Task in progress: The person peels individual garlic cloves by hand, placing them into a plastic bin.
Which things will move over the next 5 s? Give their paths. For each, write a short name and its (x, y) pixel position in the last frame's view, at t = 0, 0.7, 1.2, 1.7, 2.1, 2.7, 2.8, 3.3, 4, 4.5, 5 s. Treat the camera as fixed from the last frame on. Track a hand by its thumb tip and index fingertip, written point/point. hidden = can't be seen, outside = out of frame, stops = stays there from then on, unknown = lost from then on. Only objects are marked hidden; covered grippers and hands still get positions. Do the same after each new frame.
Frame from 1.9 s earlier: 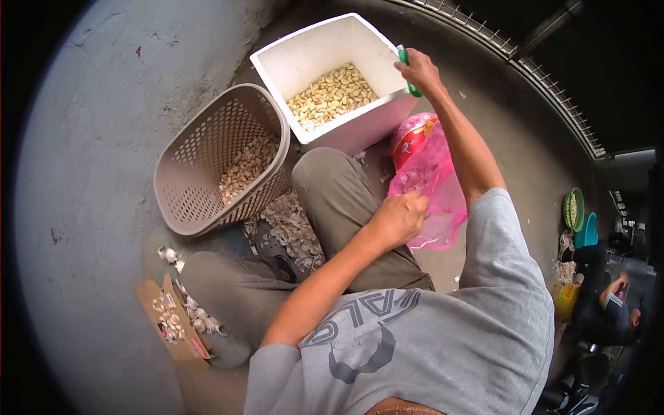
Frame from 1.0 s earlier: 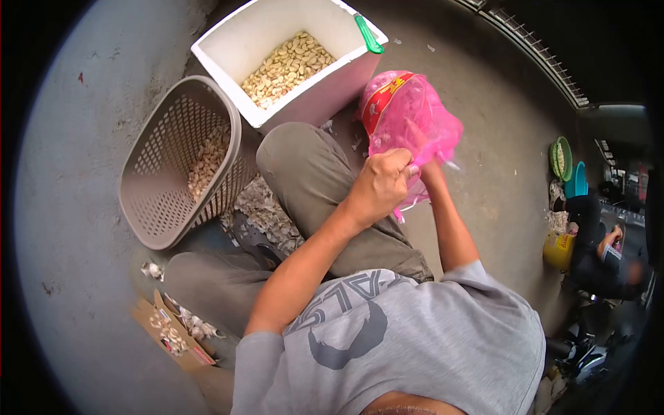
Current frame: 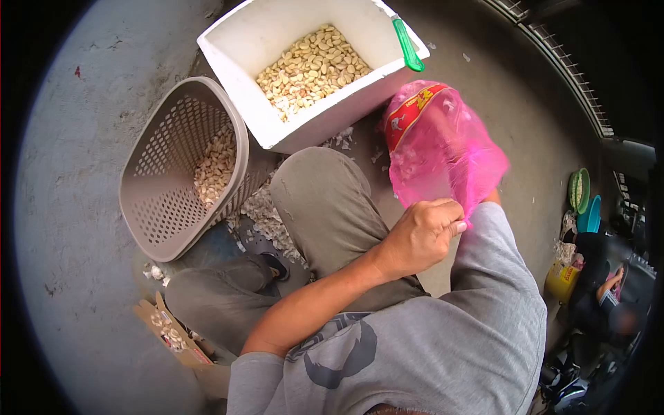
pink mesh bag: (443, 148) (446, 178) (440, 188) stops
garlic bulb: hidden (457, 230) (398, 230) (218, 282) (225, 271) (219, 265) (219, 271) (224, 265) (220, 278) (218, 262) (215, 259)
left hand: (464, 224)/(455, 226) (445, 214)/(439, 213) (386, 243)/(400, 205) (203, 280)/(215, 258) (200, 258)/(223, 244) (208, 254)/(222, 243) (199, 251)/(212, 244) (210, 255)/(221, 250) (196, 260)/(217, 260) (200, 264)/(223, 248) (195, 263)/(217, 251)
right hand: (416, 132)/(421, 125) (454, 241)/(452, 221) (399, 258)/(385, 213) (225, 300)/(219, 281) (226, 272)/(231, 271) (229, 282)/(231, 273) (228, 292)/(232, 284) (233, 280)/(233, 268) (226, 297)/(222, 276) (217, 282)/(214, 260) (214, 275)/(211, 251)

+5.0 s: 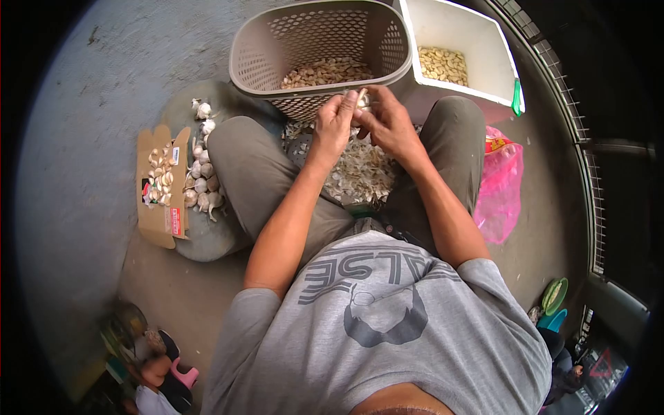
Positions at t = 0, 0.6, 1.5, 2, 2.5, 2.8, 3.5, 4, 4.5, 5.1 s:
garlic bulb: (362, 102) (349, 111) (338, 107) (342, 107) (331, 101) (332, 102) (333, 101) (326, 102) (333, 105) (337, 111)
garlic clove: hidden hidden hidden hidden (356, 107) (370, 97) (354, 60) hidden hidden hidden
left hand: (344, 89)/(359, 101) (330, 91)/(348, 101) (323, 88)/(334, 103) (319, 87)/(339, 97) (307, 87)/(330, 97) (309, 86)/(329, 98) (315, 86)/(330, 94) (308, 83)/(325, 94) (316, 84)/(330, 97) (320, 83)/(339, 100)
right hand: (355, 109)/(361, 95) (369, 115)/(360, 99) (347, 128)/(344, 117) (345, 132)/(348, 116) (356, 109)/(353, 106) (374, 92)/(370, 95) (362, 69)/(362, 60) (345, 98)/(344, 93) (345, 106)/(353, 102) (335, 98)/(339, 85)

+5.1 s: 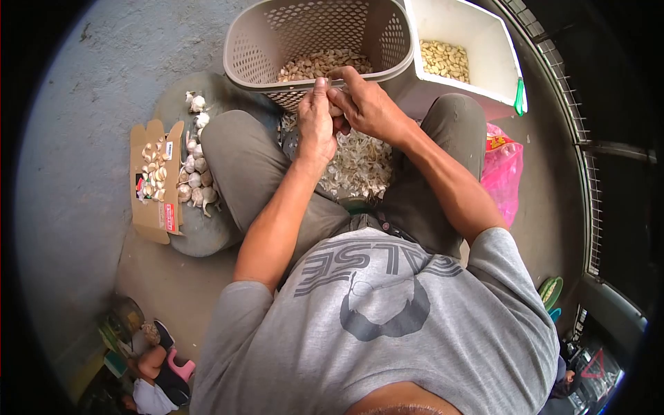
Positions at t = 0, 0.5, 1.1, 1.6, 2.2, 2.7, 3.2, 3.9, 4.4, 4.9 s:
garlic bulb: (334, 107) (319, 97) (334, 110) (335, 116) (337, 120) (337, 115) (346, 119) (339, 112) stops
garlic clove: hidden (338, 95) (344, 85) (352, 80) (348, 88) (348, 83) (352, 98) (358, 77) (348, 89) (351, 89)
left hand: (317, 78)/(336, 95) (303, 78)/(322, 85) (330, 84)/(343, 88) (345, 92)/(349, 94) (344, 97)/(349, 104) (341, 86)/(350, 96) (351, 103)/(350, 111) (343, 92)/(346, 99) (341, 95)/(339, 101) (347, 93)/(348, 96)
right hand: (332, 93)/(337, 80) (339, 97)/(328, 80) (343, 87)/(339, 73) (350, 82)/(346, 73) (351, 83)/(343, 81) (347, 82)/(342, 78) (357, 106)/(355, 92) (356, 83)/(355, 71) (347, 92)/(345, 85) (352, 94)/(344, 82)

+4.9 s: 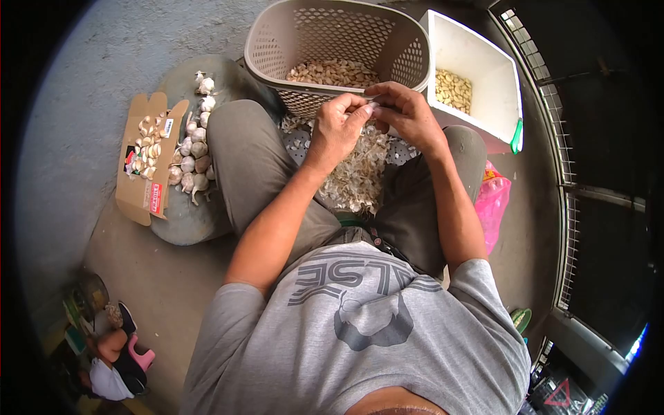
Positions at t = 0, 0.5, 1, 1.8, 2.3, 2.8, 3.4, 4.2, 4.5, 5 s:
garlic bulb: (353, 123) (351, 123) (351, 130) (350, 111) (339, 114) (349, 119) (349, 113) (344, 115) (353, 108) (337, 108)
garlic clove: (372, 104) (368, 101) (395, 72) hidden hidden hidden hidden hidden hidden hidden
left hand: (369, 107)/(368, 110) (357, 100)/(362, 105) (347, 93)/(363, 105) (334, 87)/(358, 103) (315, 79)/(339, 99) (323, 81)/(352, 106) (333, 85)/(348, 103) (315, 81)/(345, 96) (361, 94)/(349, 84) (312, 76)/(338, 90)
right hand: (372, 109)/(367, 95) (364, 108)/(364, 89) (389, 86)/(394, 67) (356, 97)/(353, 104) (343, 110)/(346, 103) (388, 64)/(395, 48) (354, 93)/(349, 103) (365, 87)/(362, 78) (350, 89)/(354, 108) (347, 106)/(343, 106)

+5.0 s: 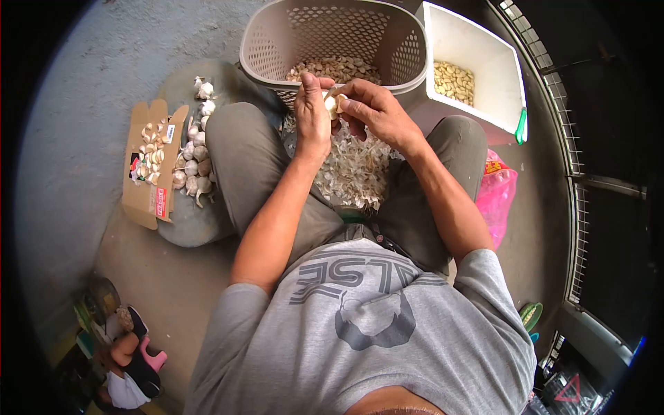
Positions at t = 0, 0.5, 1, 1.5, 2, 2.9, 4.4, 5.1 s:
garlic bulb: (331, 105) (341, 109) (340, 110) (337, 108) (345, 109) (345, 103) (343, 109) (326, 106)
garlic clove: (341, 102) (354, 97) (373, 37) hidden hidden hidden hidden hidden
left hand: (302, 75)/(332, 87) (331, 76)/(350, 96) (330, 87)/(341, 90) (324, 79)/(342, 98) (331, 84)/(343, 97) (332, 81)/(350, 90) (335, 80)/(342, 94) (302, 82)/(325, 89)
right hand: (340, 103)/(337, 102) (356, 96)/(356, 96) (374, 71)/(375, 59) (341, 97)/(347, 97) (342, 86)/(356, 99) (355, 81)/(357, 95) (355, 96)/(359, 96) (330, 120)/(327, 95)

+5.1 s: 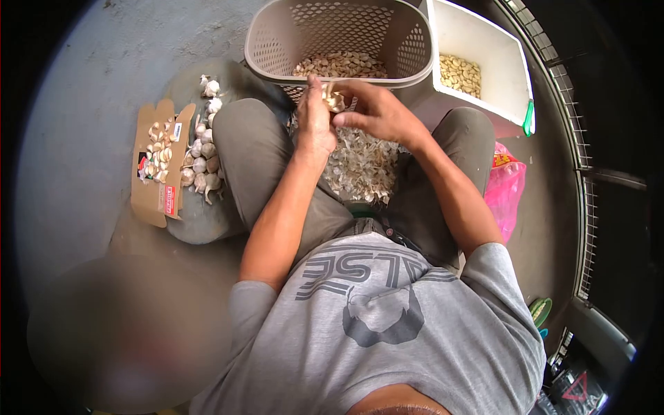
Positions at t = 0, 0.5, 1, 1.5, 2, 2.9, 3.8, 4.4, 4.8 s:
garlic bulb: (333, 100) (353, 88) (360, 78) (359, 85) (363, 85) (363, 81) (350, 87) (354, 95) (352, 98)
left hand: (308, 77)/(331, 83) (335, 80)/(350, 87) (363, 98)/(361, 106) (363, 96)/(353, 105) (357, 89)/(355, 95) (360, 92)/(360, 104) (340, 80)/(357, 92) (343, 86)/(356, 95) (344, 84)/(358, 96)
right hand: (337, 112)/(334, 88) (361, 72)/(360, 92) (363, 69)/(366, 84) (361, 77)/(359, 91) (370, 70)/(366, 88) (373, 66)/(364, 84) (349, 84)/(360, 88) (376, 48)/(383, 35) (350, 81)/(357, 97)

